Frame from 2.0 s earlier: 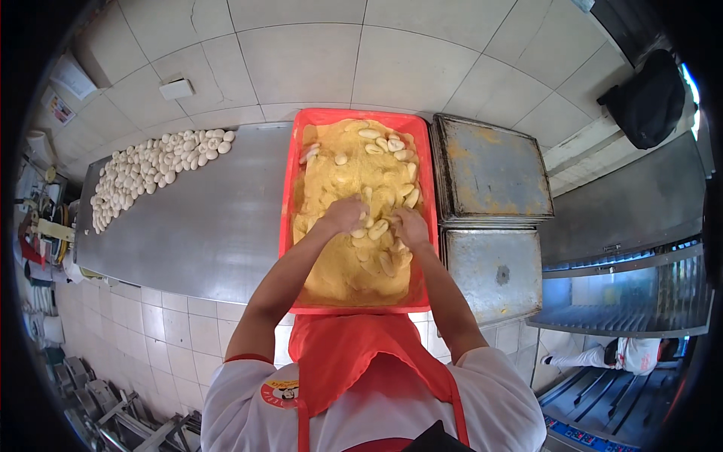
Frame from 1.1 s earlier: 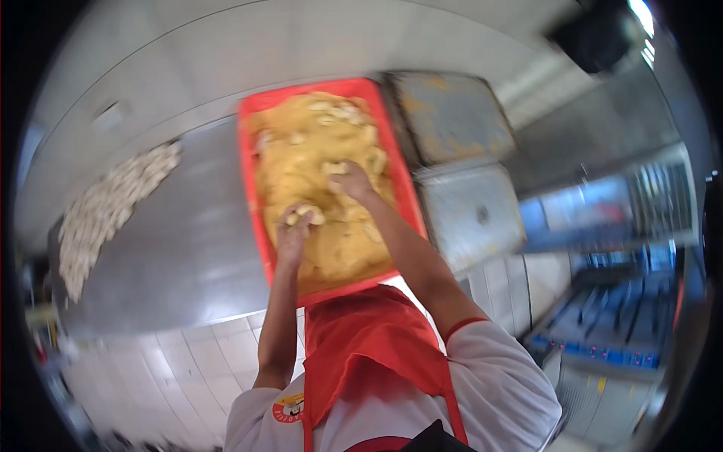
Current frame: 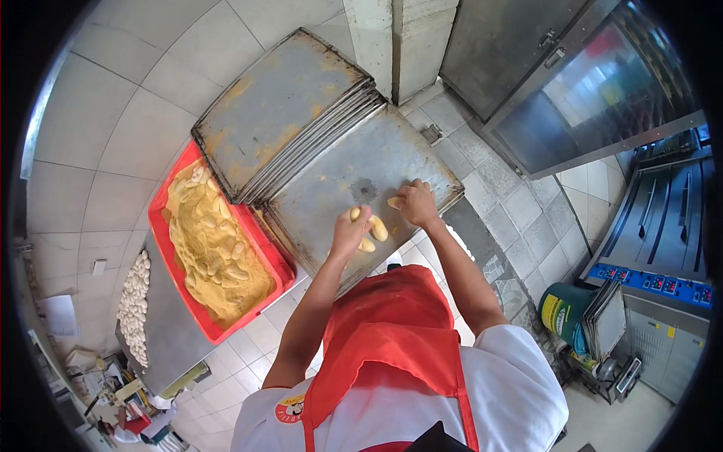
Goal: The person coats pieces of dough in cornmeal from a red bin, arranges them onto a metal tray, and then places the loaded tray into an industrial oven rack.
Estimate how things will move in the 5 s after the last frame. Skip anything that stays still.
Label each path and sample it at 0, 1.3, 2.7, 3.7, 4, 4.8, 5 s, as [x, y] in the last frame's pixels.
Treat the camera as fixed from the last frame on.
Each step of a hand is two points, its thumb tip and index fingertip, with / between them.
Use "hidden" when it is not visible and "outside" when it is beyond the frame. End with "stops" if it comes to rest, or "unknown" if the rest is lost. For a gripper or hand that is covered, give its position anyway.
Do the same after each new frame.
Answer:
handful of coated dough pieces: [368, 228] [347, 246] [344, 251] stops
handful of coated dough pieces: hidden hidden [201, 273] [334, 209] [330, 217] stops
handful of coated dough pieces: hidden hidden [254, 246] [366, 177] [386, 154] [383, 167] [383, 167]
left hand: [373, 214]/[369, 209] [349, 247]/[348, 228] [204, 264]/[204, 254] [337, 206]/[327, 200] [369, 173]/[366, 158] [350, 205]/[349, 197] [344, 196]/[337, 187]
right hand: [397, 201]/[403, 192] [377, 227]/[374, 219] [253, 253]/[255, 242] [362, 186]/[368, 178] [388, 156]/[389, 151] [371, 186]/[370, 183] [357, 201]/[353, 196]

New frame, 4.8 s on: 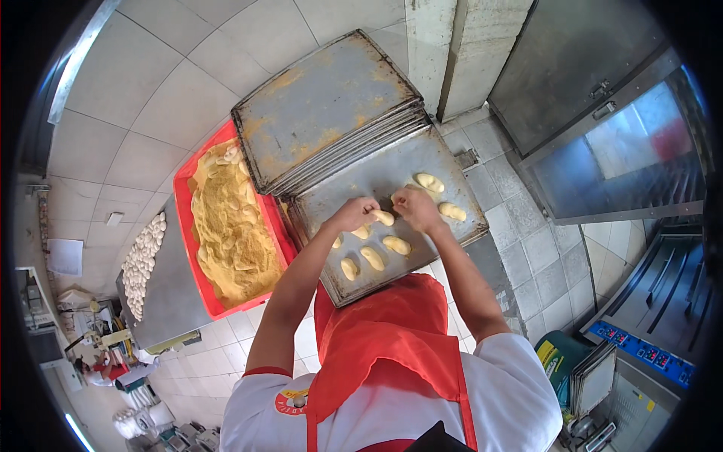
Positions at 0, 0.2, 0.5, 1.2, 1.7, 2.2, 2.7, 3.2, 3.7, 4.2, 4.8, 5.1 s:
metal baking tray: [386, 209] [386, 209] [386, 209] [386, 209] [386, 209] [386, 209] [386, 209] [386, 209] [386, 209] [386, 209] [385, 208] [389, 240]
handful of coated dough pieces: hidden hidden hidden [204, 247] [216, 255] [242, 251] [318, 207] [346, 193] [363, 183] [341, 195] hidden hidden
handful of coated dough pieces: hidden hidden hidden [248, 193] [249, 262] [259, 235] [343, 190] [378, 174] [401, 159] [405, 159] hidden hidden
left hand: [375, 219]/[376, 211] [371, 209]/[366, 199] [273, 218]/[264, 208] [214, 247]/[210, 243] [224, 255]/[226, 252] [246, 244]/[253, 231] [325, 205]/[320, 196] [363, 159]/[364, 155] [360, 186]/[361, 181] [391, 172]/[390, 166] [412, 261]/[408, 264] [392, 300]/[393, 288]
right hand: [399, 206]/[399, 203] [383, 217]/[380, 211] [356, 217]/[353, 212] [243, 197]/[253, 187] [246, 267]/[249, 257] [254, 246]/[259, 233] [345, 193]/[353, 179] [381, 159]/[382, 154] [407, 157]/[408, 150] [423, 157]/[426, 151] [470, 200]/[472, 200] [472, 267]/[475, 269]

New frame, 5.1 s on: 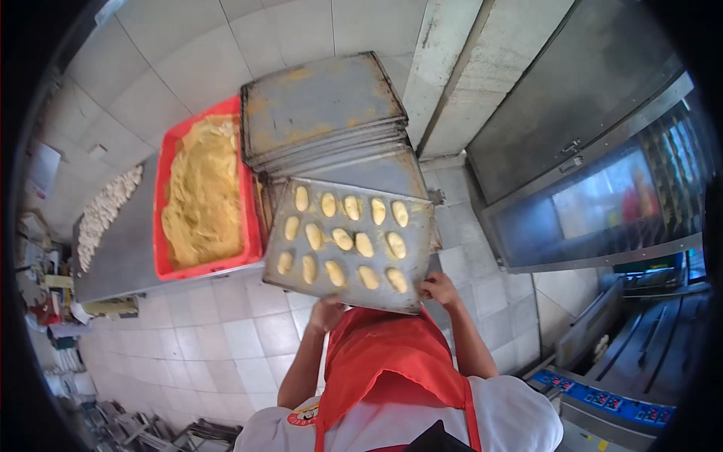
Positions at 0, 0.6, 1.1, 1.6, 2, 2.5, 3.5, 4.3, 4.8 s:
metal baking tray: [348, 241] [357, 254] [412, 224] [505, 184] [611, 203] [636, 192] [636, 177] hidden hidden
steel-framed glass cabinet door: [593, 198] [593, 198] [636, 190] [653, 313] [647, 348] [644, 335] [649, 340] hidden hidden
left hand: [340, 296]/[344, 287] [353, 312]/[351, 296] [403, 291]/[396, 266] [458, 207]/[468, 189] [578, 197]/[582, 182] [619, 188]/[621, 180] [618, 196]/[614, 194] [294, 326]/[286, 315] [186, 255]/[179, 251]
right hand: [423, 282]/[425, 285] [526, 175]/[529, 168] [558, 159]/[560, 158] [507, 319]/[531, 319] [550, 362]/[552, 369] [557, 372]/[559, 379] [542, 363]/[542, 374] [308, 288]/[302, 275] [224, 192]/[251, 182]

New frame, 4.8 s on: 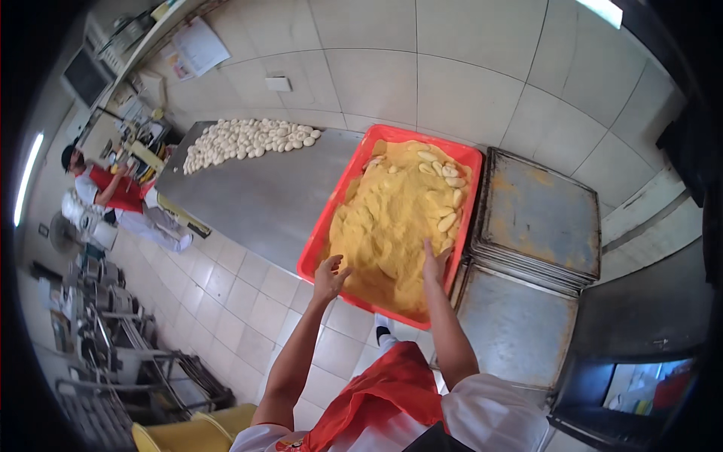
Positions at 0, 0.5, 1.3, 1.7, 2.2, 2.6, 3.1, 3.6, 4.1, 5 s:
handful of coated dough pieces: hidden hidden hidden hidden [398, 209] [382, 217] [370, 218] [408, 254] [468, 345] [476, 342]
handful of coated dough pieces: hidden hidden hidden [419, 255] [410, 241] [433, 251] [432, 242] [439, 271] [496, 359] [534, 364]
left hand: [352, 268]/[343, 256] [395, 175]/[387, 163] [410, 213]/[419, 184] [372, 234]/[382, 214] [402, 219]/[393, 209] [385, 215]/[387, 214] [371, 214]/[374, 210] [411, 256]/[418, 247] [476, 348]/[486, 338] [489, 355]/[501, 348]
right hand: [430, 238]/[453, 242] [447, 186]/[447, 188] [425, 199]/[434, 189] [425, 257]/[429, 241] [415, 241]/[418, 232] [437, 256]/[445, 241] [442, 253]/[450, 245] [445, 288]/[456, 280] [502, 358]/[505, 355] [535, 368]/[544, 364]

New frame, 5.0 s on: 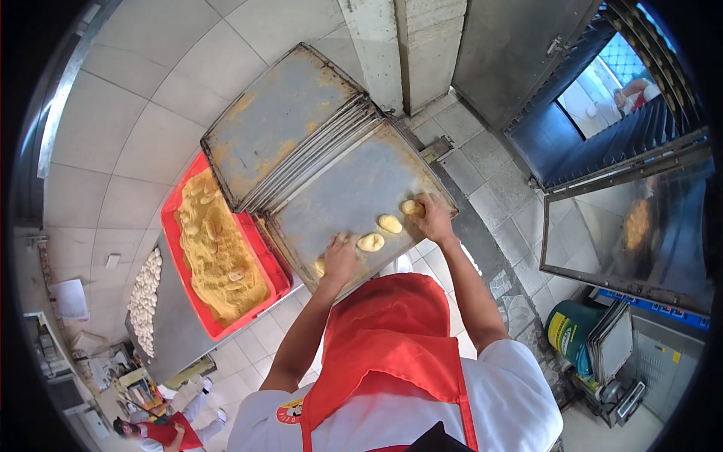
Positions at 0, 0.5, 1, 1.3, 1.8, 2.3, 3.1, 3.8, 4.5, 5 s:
handful of coated dough pieces: hidden hidden hidden [200, 257] [197, 248] [213, 266] [330, 227] [333, 219] hidden hidden
handful of coated dough pieces: hidden hidden hidden [230, 220] [210, 237] [210, 255] [361, 204] [379, 184] hidden hidden
left hand: [357, 255]/[360, 239] [280, 253]/[267, 235] [238, 287]/[230, 279] [195, 252]/[195, 252] [192, 243]/[197, 238] [212, 263]/[213, 254] [325, 229]/[324, 222] [347, 220]/[351, 208] [318, 389]/[320, 384] [338, 407]/[337, 401]
right hand: [413, 215]/[418, 202] [415, 202]/[427, 188] [242, 271]/[236, 267] [219, 213]/[226, 209] [211, 239]/[202, 234] [207, 268]/[209, 258] [355, 208]/[358, 196] [392, 186]/[393, 169] [278, 219]/[278, 208] [213, 315]/[208, 308]

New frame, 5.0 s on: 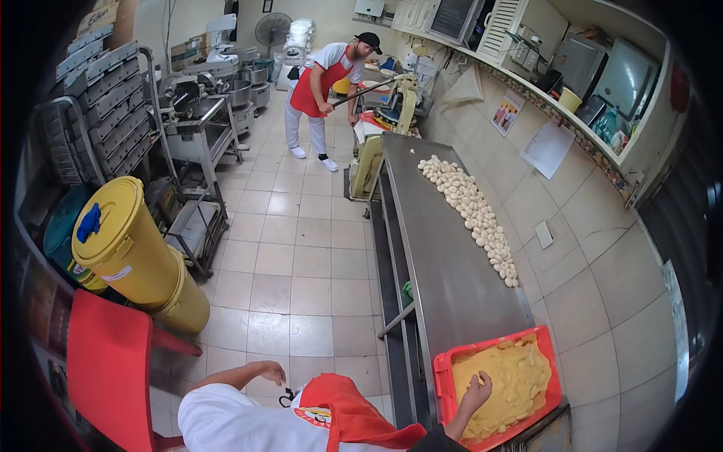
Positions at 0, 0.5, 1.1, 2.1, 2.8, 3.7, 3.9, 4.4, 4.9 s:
handful of coated dough pieces: hidden hidden hidden hidden hidden [527, 364] [534, 363] [536, 363] outside
handful of coated dough pieces: hidden hidden hidden hidden hidden [532, 395] [541, 385] [534, 400] outside
left hand: [279, 385]/[285, 382] [297, 421]/[299, 417] [315, 451]/[315, 450] [397, 428]/[397, 418] [485, 404]/[499, 383] [525, 372]/[529, 369] [530, 365]/[534, 359] [539, 362]/[537, 359] outside
right hand: [476, 379]/[483, 374] [471, 414]/[476, 411] [474, 440]/[479, 437] outside/[483, 449] [489, 414]/[485, 409] [532, 400]/[535, 393] [539, 388]/[544, 384] [531, 393]/[532, 398] outside

